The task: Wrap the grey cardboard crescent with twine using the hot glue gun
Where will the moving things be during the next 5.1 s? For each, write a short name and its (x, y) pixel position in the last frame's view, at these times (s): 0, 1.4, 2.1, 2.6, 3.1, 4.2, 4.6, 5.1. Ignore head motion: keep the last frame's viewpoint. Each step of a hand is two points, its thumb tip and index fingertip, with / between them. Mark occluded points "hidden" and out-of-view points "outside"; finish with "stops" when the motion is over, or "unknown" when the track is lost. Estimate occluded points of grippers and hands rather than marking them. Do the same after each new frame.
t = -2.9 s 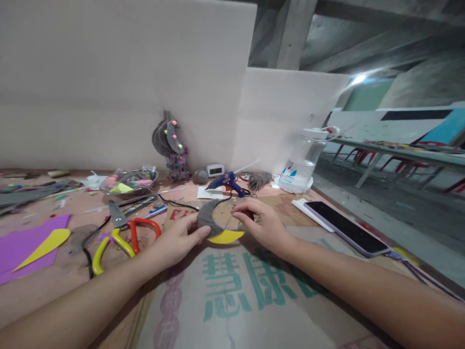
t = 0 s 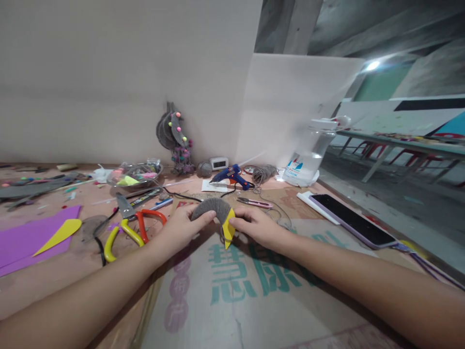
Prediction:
grey twine strand: (230, 225) (223, 236) (222, 237) (223, 238) (222, 237) (216, 237) (236, 234) (236, 234)
right hand: (229, 222)/(226, 230) (233, 220)/(229, 228) (229, 217)/(231, 228) (231, 227)/(226, 231) (233, 225)/(228, 229) (227, 219)/(226, 223) (246, 191)/(243, 187) (232, 182)/(234, 173)

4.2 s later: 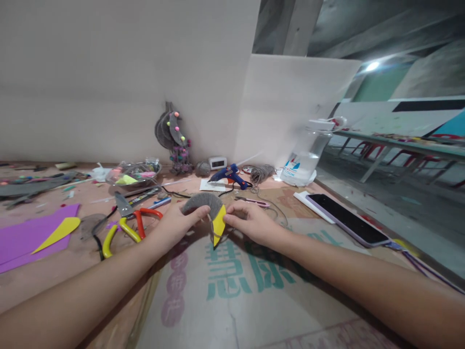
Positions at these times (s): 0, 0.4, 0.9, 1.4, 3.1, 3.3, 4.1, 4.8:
blue hot glue gun: (226, 173) (226, 173) (228, 173) (249, 165) (249, 220) stops
grey twine strand: (213, 235) (232, 232) stops
right hand: (224, 218)/(223, 222) (243, 190)/(240, 187) (230, 182)/(232, 173) (242, 177)/(239, 179) (241, 229)/(248, 226) unknown

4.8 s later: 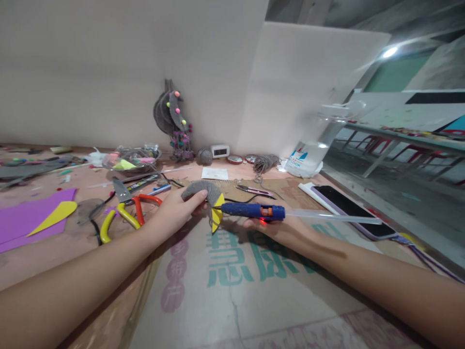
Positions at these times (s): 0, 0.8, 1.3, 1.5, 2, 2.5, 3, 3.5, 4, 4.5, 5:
blue hot glue gun: (253, 210) (256, 206) (257, 203) (257, 203) (257, 200) (276, 168) (235, 155) (233, 160) stops
grey twine strand: (236, 221) (236, 221) (236, 221) (236, 221) (236, 221) (236, 221) (236, 221) (236, 221) (226, 229) (235, 205) (231, 210)
right hand: (243, 220)/(246, 214) (245, 215)/(244, 203) (246, 210)/(244, 200) (246, 209)/(244, 195) (247, 206)/(247, 202) (272, 173)/(261, 190) (234, 161)/(234, 161) (243, 173)/(246, 169) (232, 223)/(225, 225) (241, 203)/(239, 205) (234, 213)/(231, 199)

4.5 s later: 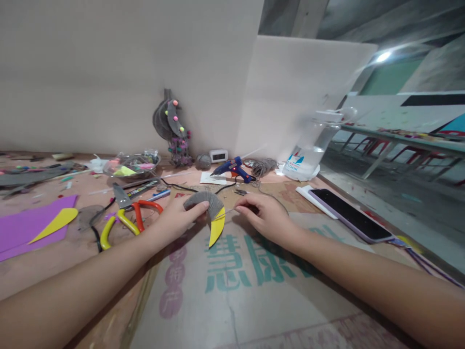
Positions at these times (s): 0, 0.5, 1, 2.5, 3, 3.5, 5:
yellow crescent wrapped in grey twine: (215, 206) (215, 205) (215, 207) (218, 217) stops
left hand: (209, 203)/(202, 216) (209, 202)/(200, 215) (208, 203)/(201, 216) (212, 215)/(203, 227) (215, 218)/(207, 229) (216, 215)/(211, 227) (216, 215)/(210, 226)
right hand: (238, 208)/(236, 210) (231, 218)/(228, 204) (232, 216)/(230, 217) (233, 211)/(230, 215) (232, 211)/(229, 216) (232, 210)/(230, 219) (231, 217)/(230, 220)

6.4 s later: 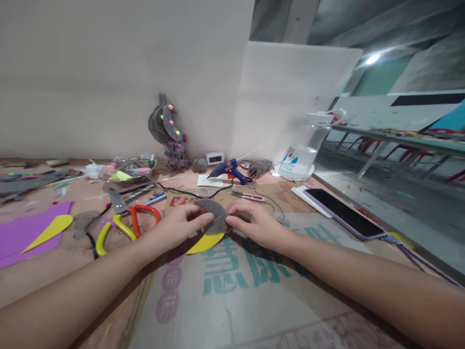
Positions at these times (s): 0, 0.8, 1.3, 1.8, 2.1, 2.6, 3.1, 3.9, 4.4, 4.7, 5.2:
small pink craft knife: (248, 197) (246, 195) (246, 180) (231, 216) (227, 220) stops
right hand: (227, 219)/(226, 222) (249, 196)/(246, 192) (253, 182)/(248, 182) (231, 221)/(226, 209) (228, 225)/(224, 213) stops

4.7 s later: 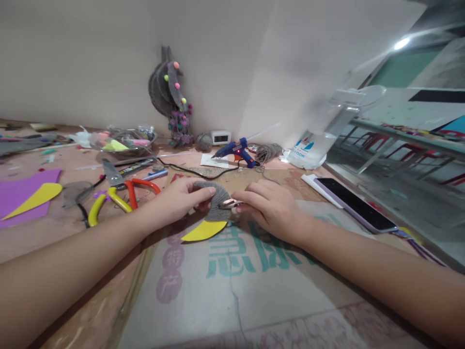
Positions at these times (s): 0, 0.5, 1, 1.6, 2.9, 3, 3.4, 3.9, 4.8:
small pink craft knife: (235, 204) (236, 203) (238, 202) (250, 194) (253, 198) stops
left hand: (218, 191)/(211, 203) (218, 190)/(210, 205) (218, 190)/(210, 203) (218, 190)/(212, 202) (221, 190)/(212, 204) (220, 186)/(213, 201) (223, 200)/(212, 210) stops
right hand: (238, 207)/(234, 198) (238, 205)/(234, 195) (241, 202)/(236, 194) (243, 207)/(248, 191) (236, 200)/(234, 202) stops

